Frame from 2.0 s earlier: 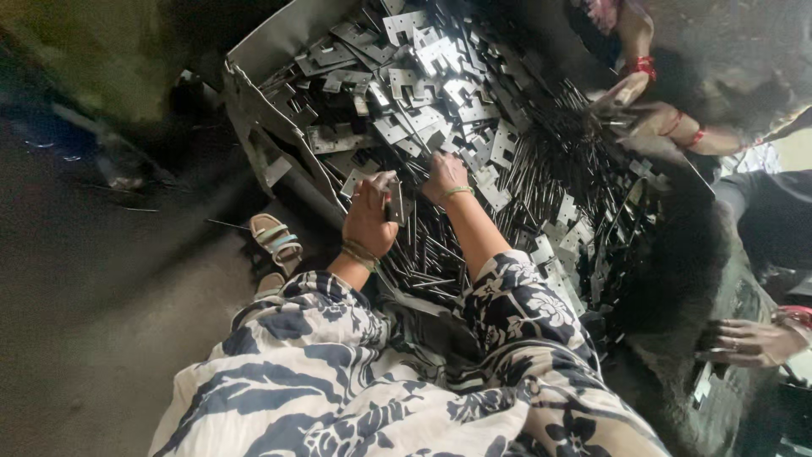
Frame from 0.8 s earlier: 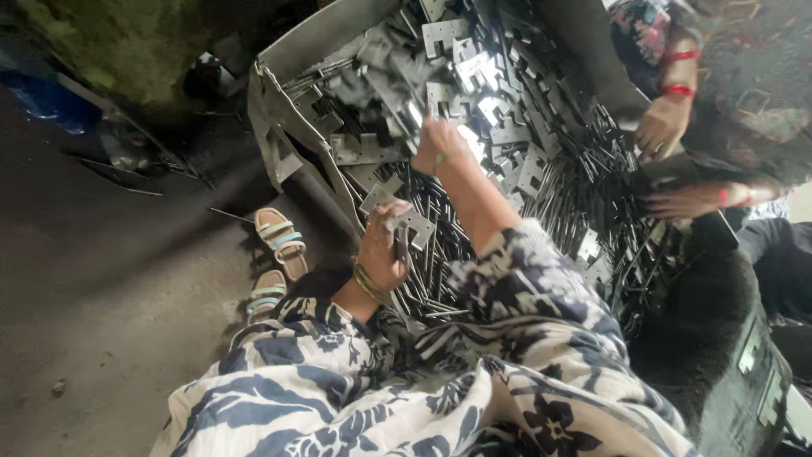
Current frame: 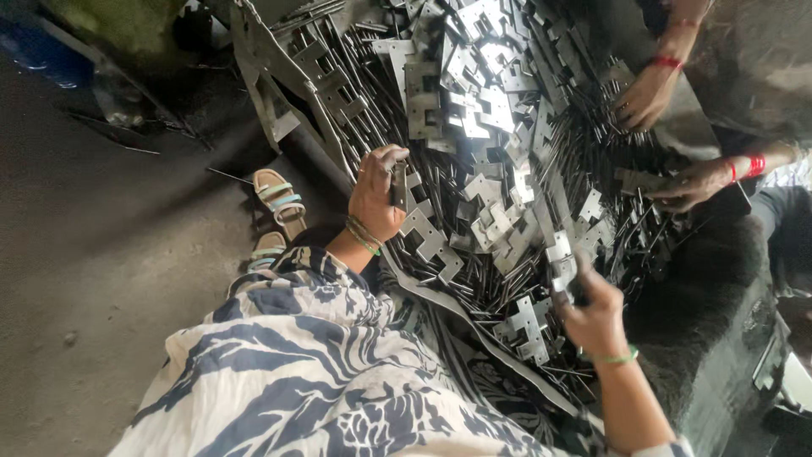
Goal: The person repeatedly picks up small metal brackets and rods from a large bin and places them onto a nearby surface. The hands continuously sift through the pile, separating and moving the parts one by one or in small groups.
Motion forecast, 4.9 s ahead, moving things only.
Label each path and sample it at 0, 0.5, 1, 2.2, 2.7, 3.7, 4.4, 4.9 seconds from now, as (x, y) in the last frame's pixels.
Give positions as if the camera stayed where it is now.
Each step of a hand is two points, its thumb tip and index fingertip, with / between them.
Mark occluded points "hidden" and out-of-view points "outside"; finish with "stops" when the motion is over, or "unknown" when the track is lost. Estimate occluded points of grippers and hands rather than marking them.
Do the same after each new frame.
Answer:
long U-shaped metal rod: (548, 218) (501, 217) (458, 216) (479, 158) (623, 315) (652, 424) (517, 241) (517, 241)
small stack of hinge plates: (398, 185) (398, 192) (389, 186) (391, 191) (391, 190) (397, 213) (460, 270) (470, 269)
left hand: (400, 178)/(400, 150) (401, 179)/(406, 156) (395, 176)/(400, 158) (398, 176)/(405, 158) (400, 179)/(408, 162) (392, 218)/(408, 198) (460, 273)/(471, 262) (474, 268)/(482, 268)
right hand: (552, 289)/(568, 240) (400, 131)/(405, 77) (500, 283)/(495, 224) (500, 223)/(498, 169) (546, 338)/(572, 295) (547, 429)/(587, 410) (515, 280)/(542, 287) (504, 297)/(539, 298)

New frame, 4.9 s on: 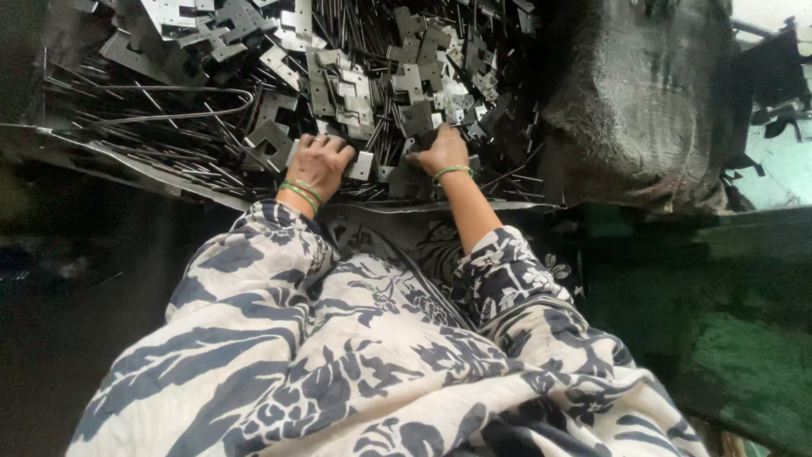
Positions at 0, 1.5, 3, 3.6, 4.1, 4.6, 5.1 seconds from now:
small stack of hinge plates: (336, 161) (527, 119) hidden hidden hidden hidden hidden
notched metal hinge plate: hidden hidden (334, 183) (345, 181) (322, 174) (298, 163) (272, 188)
notched metal hinge plate: hidden hidden (466, 127) (408, 184) (351, 173) (486, 145) (636, 50)
left hand: (339, 157)/(346, 152) (277, 192)/(266, 174) (305, 158)/(318, 152) (338, 157)/(353, 145) (338, 164)/(357, 142) (308, 136)/(334, 133) (277, 194)/(280, 184)
right hand: (408, 158)/(442, 132) (530, 129)/(535, 101) (480, 135)/(480, 130) (410, 203)/(406, 187) (367, 211)/(356, 170) (497, 152)/(489, 131) (632, 71)/(649, 33)

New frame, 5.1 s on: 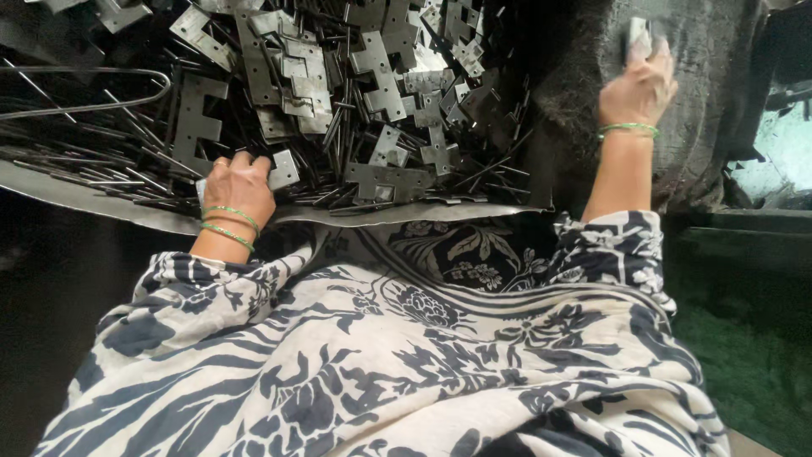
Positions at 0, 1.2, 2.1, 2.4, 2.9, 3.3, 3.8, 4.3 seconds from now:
notched metal hinge plate: (254, 178) (370, 133) (662, 45) (628, 77) (628, 77) (628, 77) hidden hidden
notched metal hinge plate: hidden hidden (382, 149) (382, 149) (393, 152) (427, 159) (549, 91) outside
dark notched hinge plate: (198, 121) (198, 121) (198, 121) (198, 121) (198, 121) (198, 121) (230, 116) hidden
notched metal hinge plate: hidden hidden (374, 79) (374, 79) (374, 79) (374, 79) (374, 79) (397, 86)
left hand: (259, 181)/(262, 170) (328, 135)/(360, 121) (194, 182)/(192, 169) (204, 180)/(212, 173) (248, 150)/(210, 117) (232, 166)/(209, 121) (275, 161)/(246, 109) (288, 145)/(256, 93)
right hand: (633, 66)/(653, 28) (431, 135)/(439, 131) (657, 87)/(685, 44) (493, 124)/(492, 103) (405, 194)/(368, 167) (419, 171)/(416, 153) (519, 119)/(544, 86) (413, 134)/(405, 112)

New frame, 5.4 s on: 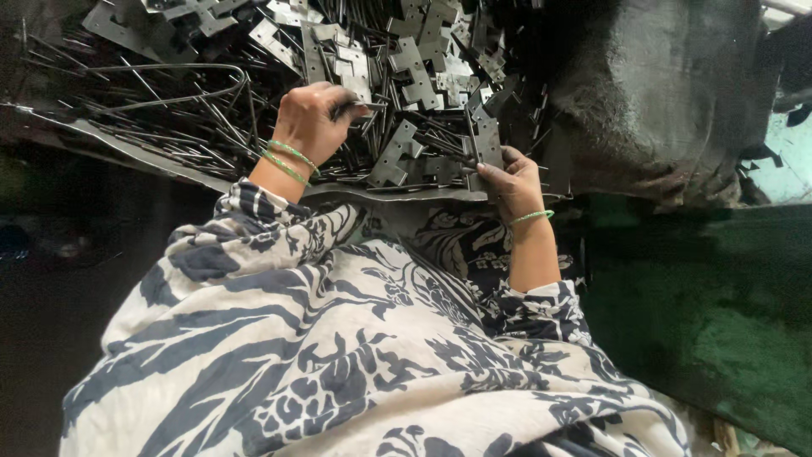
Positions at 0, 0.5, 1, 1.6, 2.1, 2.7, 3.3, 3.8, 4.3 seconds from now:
dark notched hinge plate: (343, 109) (214, 96) (368, 162) (707, 13) (674, 57) hidden hidden hidden hidden
notched metal hinge plate: (483, 137) (480, 144) (385, 167) (707, 13) (674, 57) hidden hidden hidden hidden
notched metal hinge plate: hidden hidden hidden (323, 85) (204, 89) (293, 132) (295, 129) (340, 160) (573, 54)
notched metal hinge plate: hidden hidden (393, 68) (393, 68) (398, 51) (395, 135) (401, 149) (380, 148) (571, 54)
left hand: (365, 108)/(355, 103) (270, 157)/(247, 61) (394, 157)/(403, 150) (320, 130)/(326, 128) (112, 61)/(162, 42) (296, 128)/(299, 120) (296, 125)/(303, 115) (326, 135)/(350, 122) (328, 59)/(266, 22)
right hand: (480, 166)/(482, 149) (474, 170)/(478, 148) (391, 195)/(391, 157) (688, 66)/(720, 23) (408, 86)/(425, 65) (432, 144)/(430, 115) (429, 160)/(430, 141) (405, 171)/(396, 134) (585, 90)/(596, 62)

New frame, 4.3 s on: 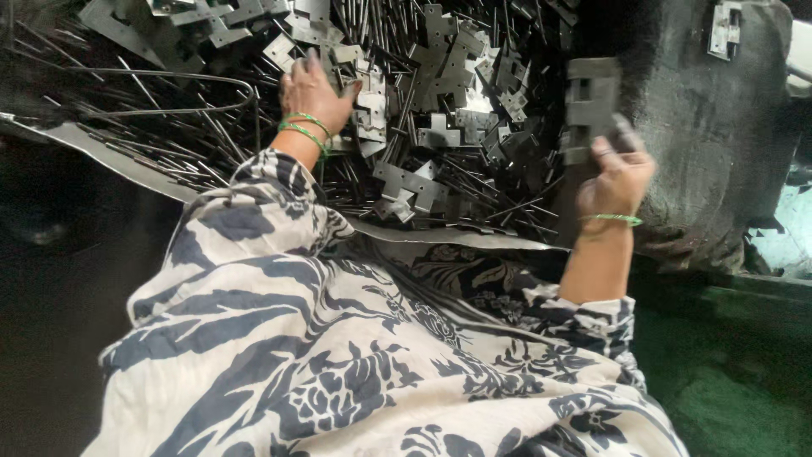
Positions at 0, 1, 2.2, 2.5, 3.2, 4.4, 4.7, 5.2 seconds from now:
notched metal hinge plate: (590, 109) (662, 150) hidden hidden hidden hidden hidden hidden
notched metal hinge plate: (590, 109) (662, 150) hidden hidden hidden hidden hidden hidden
notched metal hinge plate: (332, 70) (333, 109) (444, 173) (653, 128) (670, 150) hidden hidden hidden
notched metal hinge plate: hidden hidden hidden (356, 129) (335, 140) (426, 192) (523, 176) (682, 108)
left hand: (362, 87)/(309, 47) (343, 128)/(320, 91) (428, 190)/(427, 164) (356, 148)/(365, 129) (297, 97)/(304, 88) (388, 154)/(417, 156) (439, 158)/(427, 142) (380, 157)/(369, 122)
right hand: (598, 142)/(608, 117) (470, 144)/(465, 131) (457, 205)/(457, 166) (640, 155)/(667, 129) (458, 163)/(446, 132) (442, 217)/(449, 180) (520, 194)/(515, 163) (668, 152)/(685, 119)

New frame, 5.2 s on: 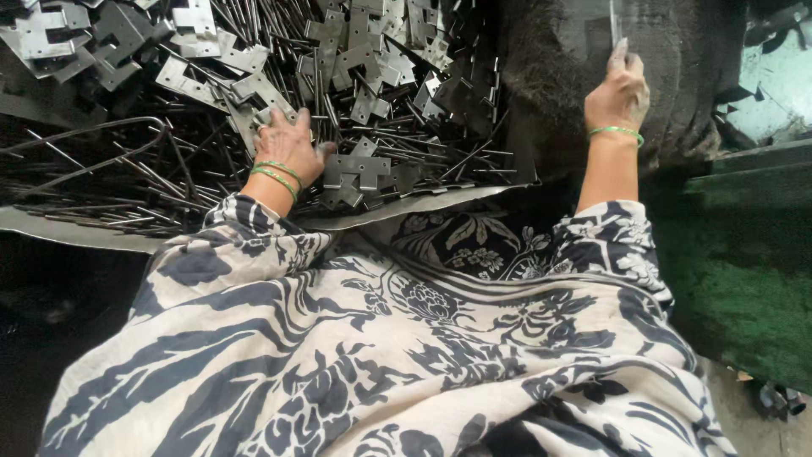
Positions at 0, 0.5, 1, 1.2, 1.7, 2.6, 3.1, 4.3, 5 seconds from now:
notched metal hinge plate: (612, 32) (604, 84) (604, 84) (604, 84) (604, 84) hidden hidden hidden hidden
notched metal hinge plate: (362, 165) (358, 170) (432, 164) (440, 169) (440, 158) (437, 164) (432, 150) (586, 60) (586, 60)
thin metal pin: hidden hidden (333, 179) (331, 176) (185, 143) hidden hidden hidden hidden
notched metal hinge plate: hidden hidden hidden hidden hidden (250, 120) (232, 149) (586, 60) (586, 60)
left hand: (321, 153)/(300, 119) (304, 154)/(310, 152) (316, 180)/(317, 164) (308, 181)/(314, 169) (258, 146)/(252, 135) (247, 138)/(235, 107) (279, 154)/(275, 133) (306, 139)/(306, 123) (322, 148)/(319, 146)
right hand: (618, 79)/(629, 39) (380, 185)/(372, 160) (447, 178)/(453, 168) (453, 182)/(461, 176) (455, 178)/(461, 170) (450, 179)/(449, 161) (428, 167)/(432, 136) (440, 104)/(441, 56) (439, 84)/(439, 64)

